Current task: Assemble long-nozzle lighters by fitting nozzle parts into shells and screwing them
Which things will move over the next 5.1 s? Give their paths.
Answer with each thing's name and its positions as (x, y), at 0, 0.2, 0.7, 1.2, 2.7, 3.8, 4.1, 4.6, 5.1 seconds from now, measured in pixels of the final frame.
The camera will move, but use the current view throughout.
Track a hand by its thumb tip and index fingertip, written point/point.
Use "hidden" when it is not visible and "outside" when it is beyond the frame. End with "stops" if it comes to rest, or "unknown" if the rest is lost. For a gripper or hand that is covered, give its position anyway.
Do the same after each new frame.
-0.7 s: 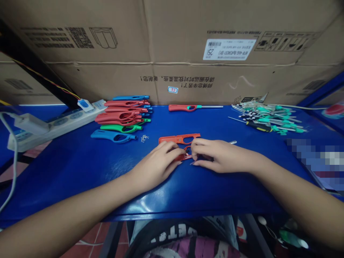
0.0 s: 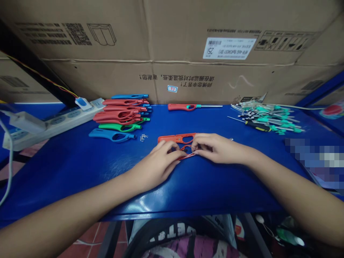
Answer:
left hand: (180, 161)/(189, 156) (179, 161)/(189, 157) (179, 161)/(188, 158) (179, 162)/(188, 159) (180, 161)/(189, 157) (173, 158)/(186, 154) (173, 158)/(187, 154) (176, 157)/(182, 152) (174, 162)/(179, 153)
right hand: (196, 152)/(195, 154) (196, 153)/(195, 155) (196, 155)/(195, 156) (196, 153)/(196, 157) (197, 154)/(196, 155) (259, 121)/(262, 119) stops

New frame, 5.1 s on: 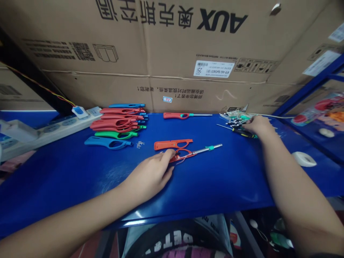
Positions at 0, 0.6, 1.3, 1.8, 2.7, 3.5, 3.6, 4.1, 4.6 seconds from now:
green plastic trigger: hidden (220, 137) (201, 141) (206, 138) (192, 142) (188, 149) (186, 152) (181, 159) (180, 159)
right hand: (243, 127)/(245, 127) (224, 137)/(221, 136) (203, 143)/(198, 141) (207, 139)/(204, 134) (192, 143)/(187, 141) (194, 150)/(194, 152) (192, 153)/(191, 154) (187, 158)/(189, 159) (188, 159)/(188, 162)

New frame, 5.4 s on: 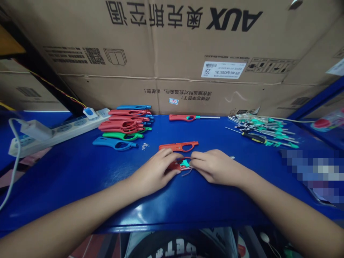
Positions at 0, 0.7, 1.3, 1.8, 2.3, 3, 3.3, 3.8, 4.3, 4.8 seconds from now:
left hand: (179, 170)/(186, 161) (182, 171)/(189, 164) (174, 172)/(189, 163) (177, 170)/(184, 166) (179, 169)/(188, 168) (180, 170)/(188, 169) (179, 171)/(188, 170) (179, 172)/(191, 168) (178, 172)/(190, 169) (179, 169)/(187, 166)
right hand: (195, 166)/(193, 167) (198, 170)/(193, 165) (199, 169)/(198, 168) (200, 164)/(200, 166) (196, 166)/(198, 166) (196, 168)/(197, 167) (198, 168)/(197, 168) (197, 164)/(198, 166) (199, 166)/(198, 168) (242, 121)/(236, 116)

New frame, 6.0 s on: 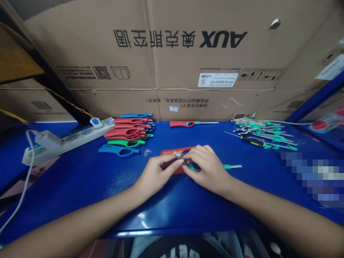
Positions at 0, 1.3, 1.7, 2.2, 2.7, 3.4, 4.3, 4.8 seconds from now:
small piezo igniter with wire: (178, 155) (180, 161) (182, 162) stops
left hand: (182, 162)/(187, 157) (179, 163)/(180, 164) (180, 164)/(183, 165) (181, 164)/(184, 165) (181, 164)/(184, 166) (182, 165)/(184, 166) (183, 165)/(185, 165) (184, 166)/(187, 165)
right hand: (182, 165)/(184, 165) (188, 163)/(191, 163) (188, 162)/(188, 163) (188, 161)/(189, 162) (188, 161)/(188, 163) (187, 162)/(187, 164) stops

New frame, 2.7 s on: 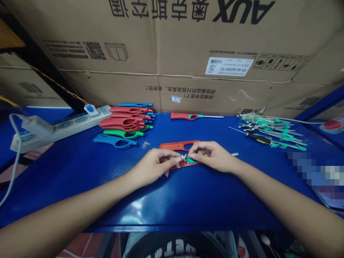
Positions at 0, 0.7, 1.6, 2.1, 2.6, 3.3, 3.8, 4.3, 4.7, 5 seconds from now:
left hand: (181, 159)/(185, 161) (182, 160)/(184, 160) (183, 160)/(186, 160) (184, 162)/(188, 160) (179, 163)/(182, 161) (177, 165)/(180, 163) stops
right hand: (189, 156)/(189, 158) (188, 157)/(188, 159) (186, 156)/(187, 158) (186, 158)/(186, 161) (191, 146)/(189, 150) (191, 155)/(186, 155) (190, 163)/(183, 160) (192, 169)/(180, 168) (197, 160)/(190, 159) (199, 163)/(198, 163)

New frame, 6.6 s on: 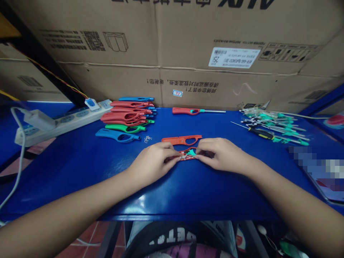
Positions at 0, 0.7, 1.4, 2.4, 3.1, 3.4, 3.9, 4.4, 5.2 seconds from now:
red lighter shell cover half: (181, 140) (181, 140) (181, 140) (181, 140) (185, 138) (186, 135) (189, 151) (187, 155) (187, 156)
left hand: (179, 159)/(183, 158) (182, 161)/(184, 153) (183, 167)/(194, 160) (182, 165)/(193, 160) (183, 170)/(195, 159) (179, 153)/(188, 139) (180, 156)/(186, 146) (180, 162)/(185, 153) (180, 163)/(185, 153)
right hand: (197, 156)/(198, 157) (197, 156)/(198, 157) (197, 157)/(199, 159) (200, 157)/(197, 160) (202, 142)/(201, 142) (202, 136)/(200, 135) (197, 155)/(192, 144) (196, 160)/(191, 150) (196, 160)/(192, 151)

